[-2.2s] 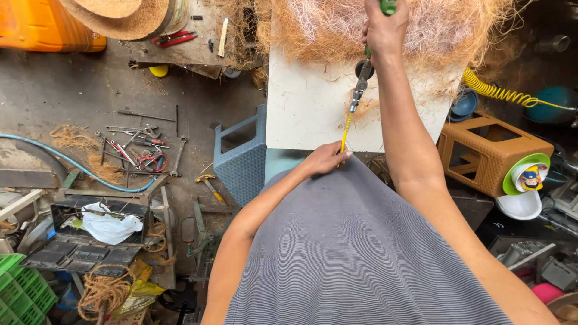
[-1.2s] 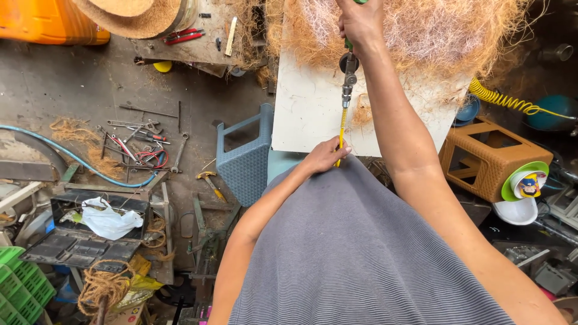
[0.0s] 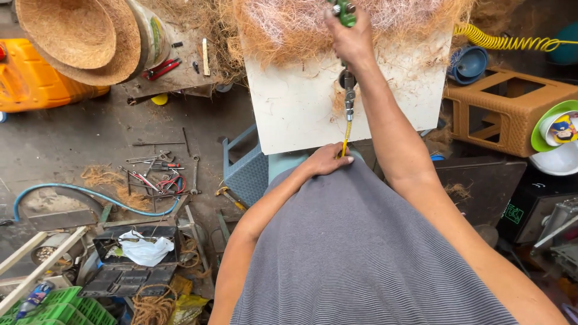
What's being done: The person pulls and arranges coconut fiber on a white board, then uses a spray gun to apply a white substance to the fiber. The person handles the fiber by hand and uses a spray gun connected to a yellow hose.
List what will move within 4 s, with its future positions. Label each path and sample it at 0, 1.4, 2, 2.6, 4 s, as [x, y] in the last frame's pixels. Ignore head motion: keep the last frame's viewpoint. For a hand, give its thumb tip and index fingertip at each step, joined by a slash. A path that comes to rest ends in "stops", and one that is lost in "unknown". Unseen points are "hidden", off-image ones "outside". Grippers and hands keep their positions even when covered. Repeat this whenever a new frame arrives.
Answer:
green spray gun with metal cup: [344, 14] [422, 64] [325, 68] [319, 30] [414, 6]
yellow coiled air hose: [347, 138] [372, 166] [345, 163] [345, 149] [416, 103]
left hand: [352, 158]/[348, 156] [366, 186]/[356, 179] [354, 179]/[339, 179] [357, 168]/[350, 169] [431, 131]/[420, 116]
right hand: [327, 12]/[331, 13] [409, 65]/[410, 70] [314, 77]/[319, 80] [305, 42]/[313, 45] outside

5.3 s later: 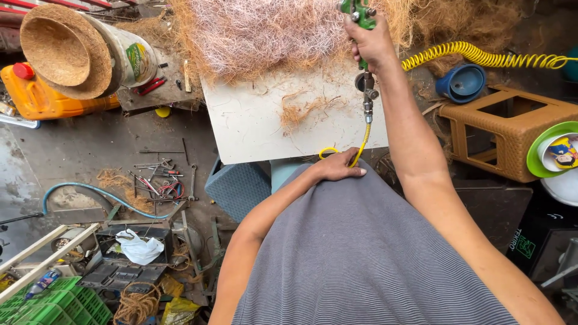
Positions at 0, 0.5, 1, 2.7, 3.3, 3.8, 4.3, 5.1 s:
green spray gun with metal cup: [360, 16] [397, 25] [415, 40] [197, 63] [202, 50] [246, 44] [290, 39] [434, 82]
yellow coiled air hose: [364, 143] [376, 147] [378, 158] [262, 160] [242, 131] [248, 117] [275, 121] [401, 131]
left hand: [365, 172]/[361, 154] [373, 177]/[368, 159] [371, 184]/[367, 166] [263, 182]/[272, 171] [251, 153]/[252, 132] [257, 142]/[256, 119] [279, 156]/[277, 127] [321, 166]/[315, 147]
right hand: [343, 20]/[350, 27] [381, 24]/[390, 29] [400, 45]/[406, 51] [188, 75]/[200, 68] [162, 14]/[172, 4] unknown

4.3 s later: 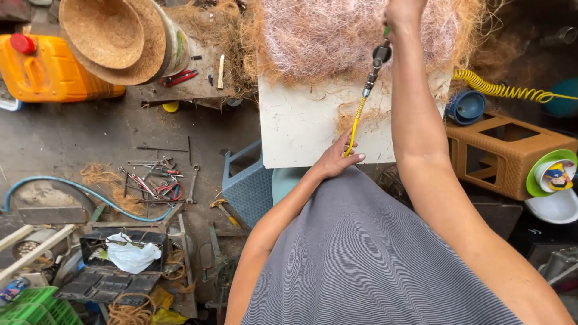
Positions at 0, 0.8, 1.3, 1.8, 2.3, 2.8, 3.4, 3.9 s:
green spray gun with metal cup: [384, 45] [523, 101] [520, 111] [510, 50] outside outside [574, 19] [478, 10]
yellow coiled air hose: [356, 125] [481, 144] [464, 177] [509, 111] [552, 57] [548, 66] [572, 123] [535, 92]
left hand: [362, 159]/[351, 131] [385, 172]/[373, 154] [368, 162]/[361, 150] [400, 156]/[386, 148] [421, 148]/[401, 146] [434, 152]/[408, 146] [436, 165]/[413, 150] [443, 146]/[412, 147]
right hand: outside [501, 106]/[508, 105] [497, 114]/[499, 126] [502, 63]/[509, 61] outside outside [553, 40]/[555, 42] [468, 29]/[476, 25]

